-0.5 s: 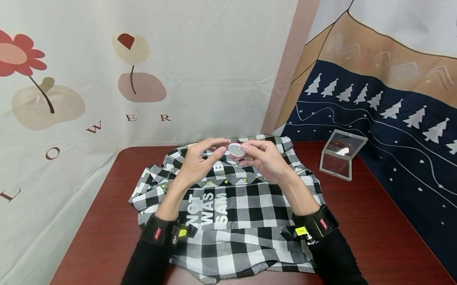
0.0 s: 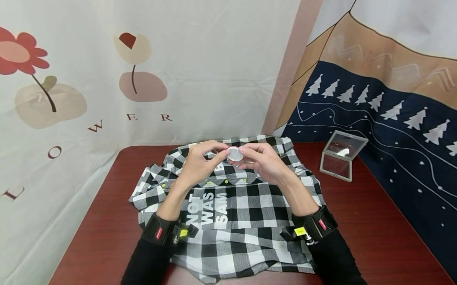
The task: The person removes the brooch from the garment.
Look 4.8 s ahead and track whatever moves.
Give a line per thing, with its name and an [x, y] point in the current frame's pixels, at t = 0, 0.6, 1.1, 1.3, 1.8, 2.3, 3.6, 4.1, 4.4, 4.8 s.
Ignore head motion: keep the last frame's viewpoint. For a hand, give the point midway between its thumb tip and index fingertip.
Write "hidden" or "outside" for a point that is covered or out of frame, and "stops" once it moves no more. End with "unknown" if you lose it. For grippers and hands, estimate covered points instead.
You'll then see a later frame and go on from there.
right hand: [237, 152] [242, 144] [240, 144] [238, 146] [239, 149] [239, 148] [241, 147] [241, 147] [241, 147] [245, 144]

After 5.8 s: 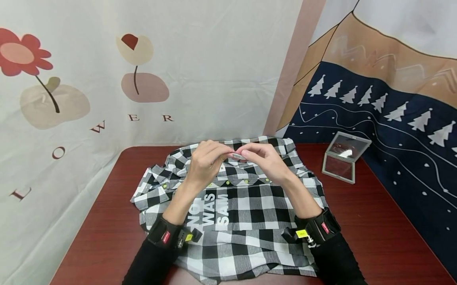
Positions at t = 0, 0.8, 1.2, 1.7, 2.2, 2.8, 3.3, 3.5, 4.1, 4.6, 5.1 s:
round red and white brooch: [237, 155] [237, 153] [238, 151] [242, 157] [256, 162] [277, 166] [293, 166] [300, 166] [321, 163] [336, 163] [339, 165]
left hand: [235, 154] [235, 152] [234, 151] [234, 156] [239, 162] [255, 167] [270, 168] [276, 169] [290, 177] [299, 182] [300, 183]
right hand: [240, 155] [239, 154] [239, 153] [242, 159] [256, 164] [277, 168] [294, 168] [300, 167] [323, 164] [338, 164] [341, 164]

